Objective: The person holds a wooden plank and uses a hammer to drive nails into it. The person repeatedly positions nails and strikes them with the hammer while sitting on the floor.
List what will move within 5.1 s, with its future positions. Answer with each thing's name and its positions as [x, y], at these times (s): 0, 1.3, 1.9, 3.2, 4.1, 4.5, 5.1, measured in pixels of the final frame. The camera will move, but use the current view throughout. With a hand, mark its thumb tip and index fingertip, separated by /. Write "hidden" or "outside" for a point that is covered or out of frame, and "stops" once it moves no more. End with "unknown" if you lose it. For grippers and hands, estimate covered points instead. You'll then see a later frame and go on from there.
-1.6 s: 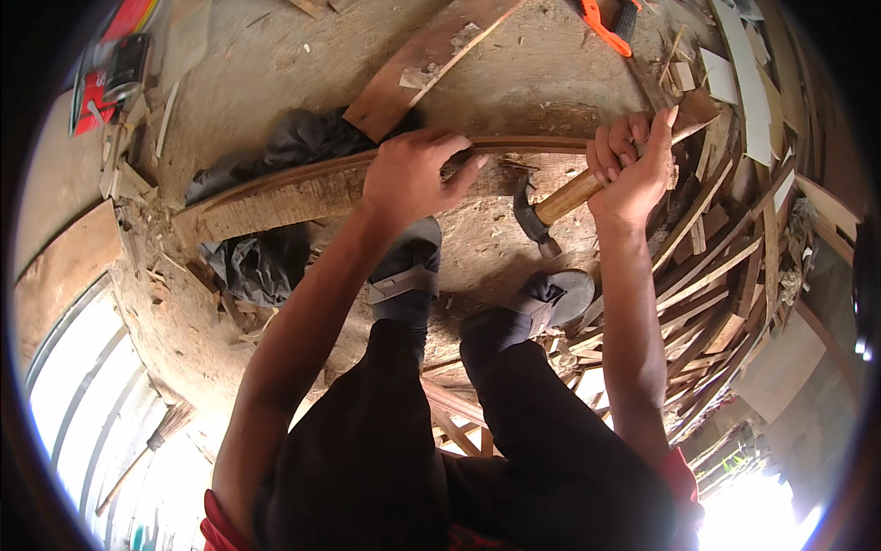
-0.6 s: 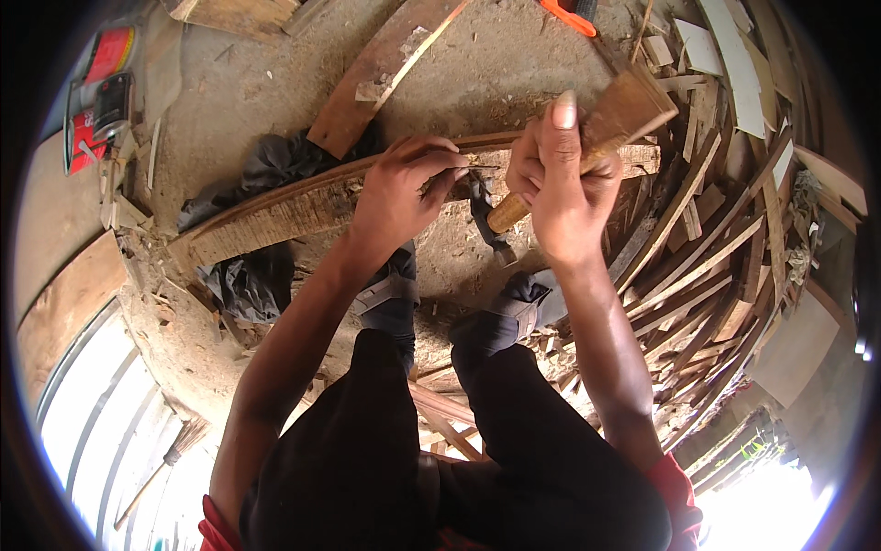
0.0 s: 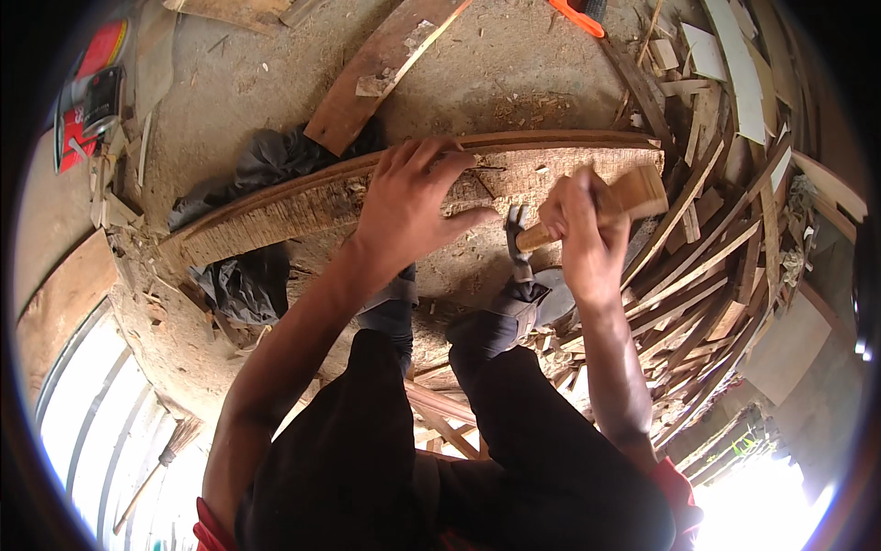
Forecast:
claw hammer with wooden handle: [540, 236] [548, 277] [539, 257] [546, 227] [527, 105] [497, 115] [496, 120]
long rough wooden plank with nails: [410, 182] [407, 183] [410, 176] [406, 175] [403, 179] [387, 183] [368, 185]
left hand: [482, 202]/[470, 160] [459, 176]/[467, 151] [444, 166]/[458, 133] [444, 169]/[442, 113] [341, 97]/[339, 98] [318, 137]/[311, 158] [334, 136]/[327, 142]
right hand: [583, 170]/[565, 222] [556, 314]/[576, 285] [568, 264]/[589, 233] [575, 251]/[602, 222] [561, 148]/[571, 145] [535, 149]/[544, 136] [556, 169]/[490, 100]

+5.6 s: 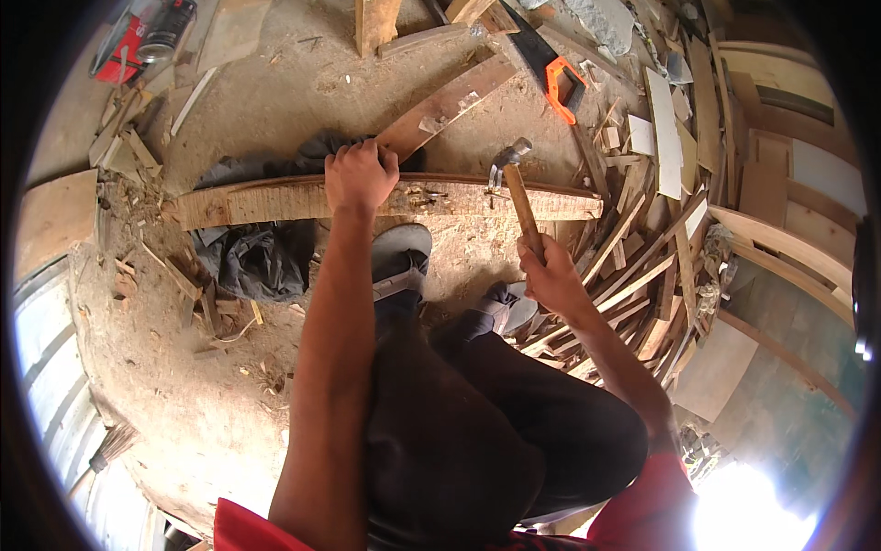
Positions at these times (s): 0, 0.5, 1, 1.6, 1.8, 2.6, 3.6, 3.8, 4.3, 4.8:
claw hammer with wooden handle: [522, 204] [516, 199] [519, 190] [513, 220] [511, 217] [587, 328] [546, 302] [565, 296] [518, 276] [567, 289]
long rough wooden plank with nails: [394, 197] [405, 195] [401, 195] [393, 195] [387, 192] [394, 184] [411, 192] stops
rusty nail: [491, 200] [489, 199] [492, 200] [495, 201] [492, 200] hidden hidden [519, 266] [474, 258] [468, 262]
left hand: [383, 151]/[372, 159] [389, 157]/[381, 162] [393, 167]/[384, 165] [401, 166]/[392, 164] [394, 167]/[386, 159] [385, 160]/[379, 156] [427, 182]/[434, 166] [507, 274]/[516, 263] [479, 266]/[472, 267] [482, 303]/[468, 302]
right hand: [520, 248]/[525, 243] [513, 235]/[519, 244] [525, 226]/[531, 237] [496, 269]/[510, 266] [500, 260]/[508, 268] [568, 366]/[561, 373] [553, 331]/[540, 359] [582, 327]/[576, 363] [538, 311]/[517, 347] [576, 312]/[561, 336]

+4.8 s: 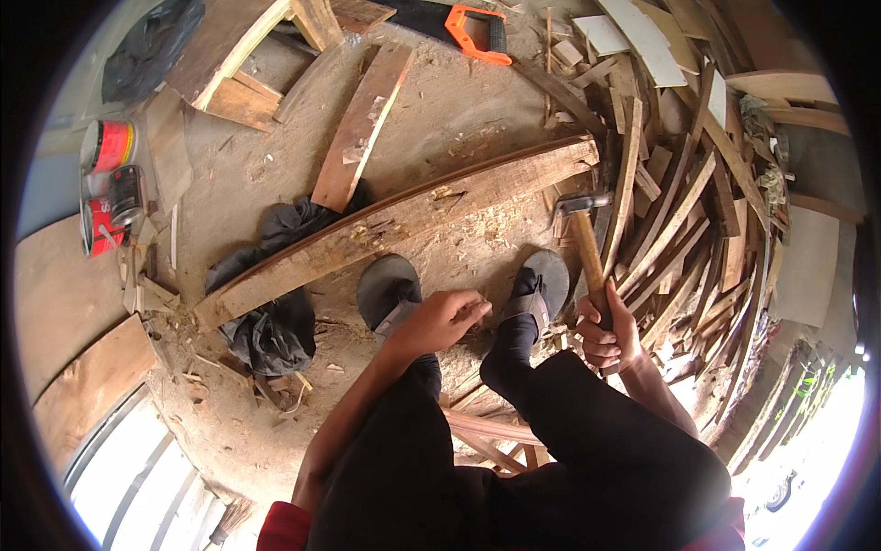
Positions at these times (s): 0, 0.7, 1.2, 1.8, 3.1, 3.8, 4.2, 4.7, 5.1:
claw hammer with wooden handle: [589, 256] [484, 139] [476, 147] [468, 252] [429, 248] [444, 260] [450, 180] [447, 186] [505, 193]
long rough wooden plank with nails: [399, 220] [397, 217] [404, 217] [397, 199] [401, 199] [401, 205] [394, 219] [388, 224] [396, 227]
left hand: [489, 312]/[479, 313] [308, 236]/[318, 242] [391, 274]/[318, 261] [379, 222]/[333, 190] [377, 225]/[332, 199] [384, 230]/[338, 206] [389, 245]/[345, 217] stops
right hand: [611, 279]/[598, 317] [502, 205]/[524, 155] [506, 173]/[521, 146] [502, 293]/[510, 258] [480, 272]/[504, 250] [488, 292]/[503, 274] [534, 199]/[508, 168] [534, 179]/[512, 162] [554, 200]/[567, 184]

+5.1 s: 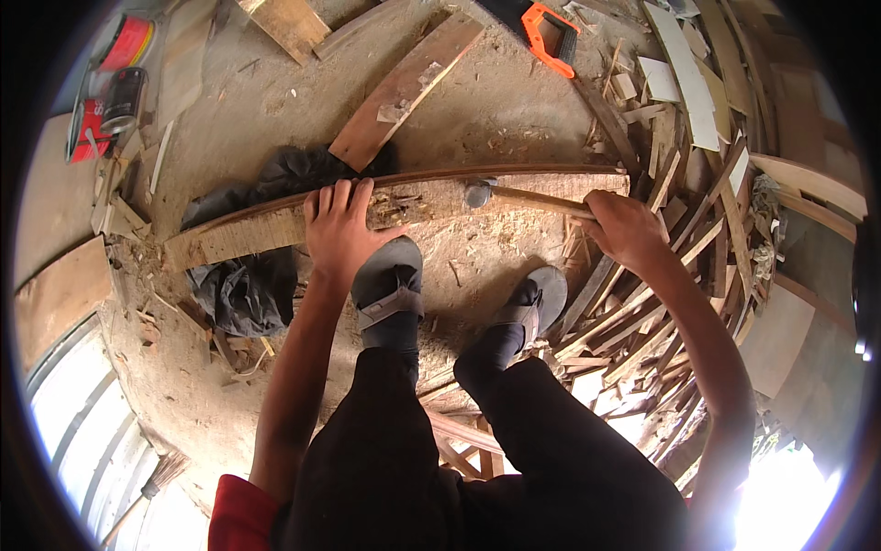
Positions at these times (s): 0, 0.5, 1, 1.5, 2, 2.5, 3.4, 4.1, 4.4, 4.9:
claw hammer with wooden handle: [534, 201] [540, 208] [535, 206] [528, 202] [518, 203] [510, 187] [517, 179] [523, 207] [529, 196] [515, 191]
long rough wooden plank with nails: [402, 202] [406, 203] [418, 200] [419, 200] [446, 194] [406, 201] [412, 197] [411, 194] [407, 188] [403, 195]
right hand: [581, 222]/[597, 210] [563, 218]/[555, 180] [558, 217]/[563, 179] [549, 215]/[558, 178] [543, 216]/[553, 180] [557, 214]/[572, 199] [566, 200]/[577, 186] [542, 232]/[554, 217] [545, 228]/[558, 211] [559, 219]/[586, 215]

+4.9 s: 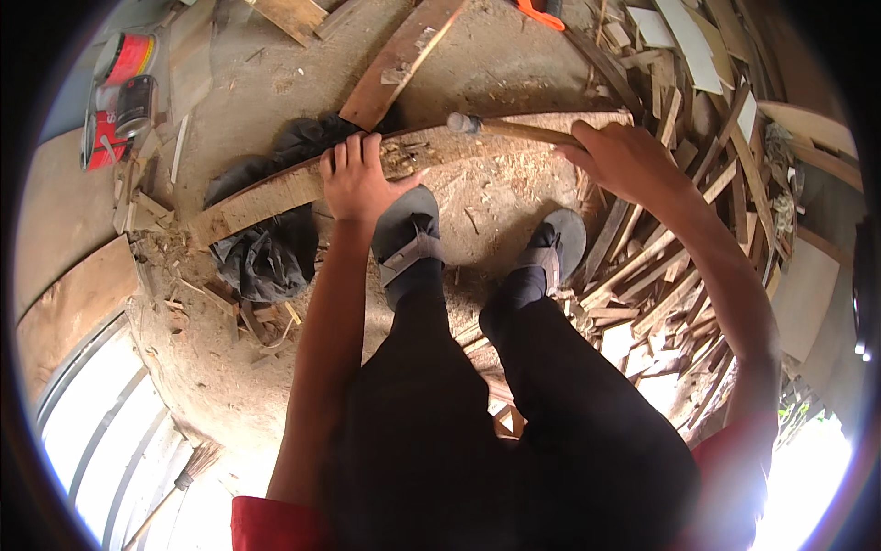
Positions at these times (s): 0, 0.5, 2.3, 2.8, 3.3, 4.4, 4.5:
claw hammer with wooden handle: [518, 131] [556, 152] [508, 128] [506, 114] [513, 123] [525, 128] [523, 129]
right hand: [563, 152]/[591, 148] [573, 169]/[578, 157] [558, 147]/[587, 154] [558, 132]/[582, 139] [561, 142]/[588, 149] [567, 159]/[591, 168] [567, 161]/[590, 166]

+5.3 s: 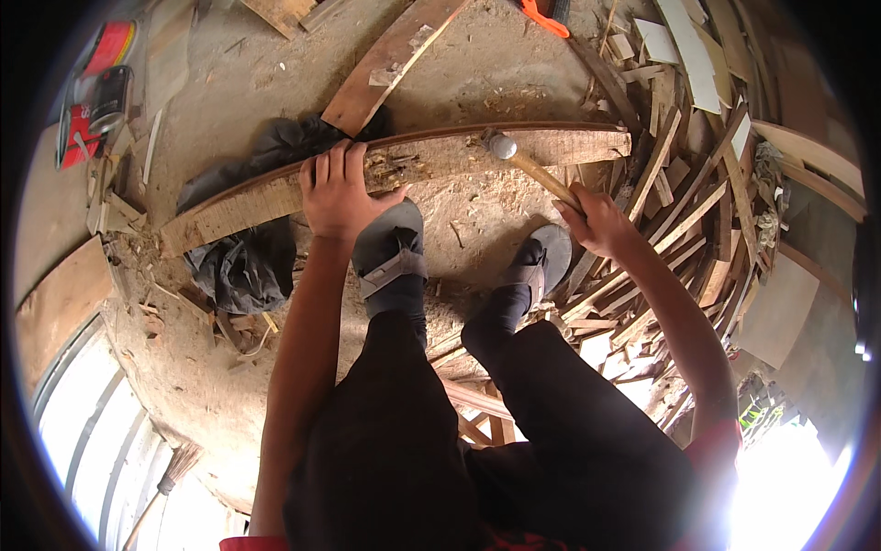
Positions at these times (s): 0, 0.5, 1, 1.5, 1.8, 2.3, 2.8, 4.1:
claw hammer with wooden handle: [540, 175] [535, 158] [546, 163] [548, 167] [523, 153] [484, 234] [461, 222] [462, 226]
long rough wooden plank with nails: [399, 161] [397, 162] [403, 160] [408, 159] [411, 159] [420, 158] [430, 152] [428, 152]
right hand: [557, 206]/[571, 204] [571, 195]/[594, 201] [574, 195]/[591, 191] [563, 183]/[572, 163] [558, 185]/[571, 176] [510, 274]/[524, 257] [494, 258]/[511, 242] [502, 270]/[514, 249]

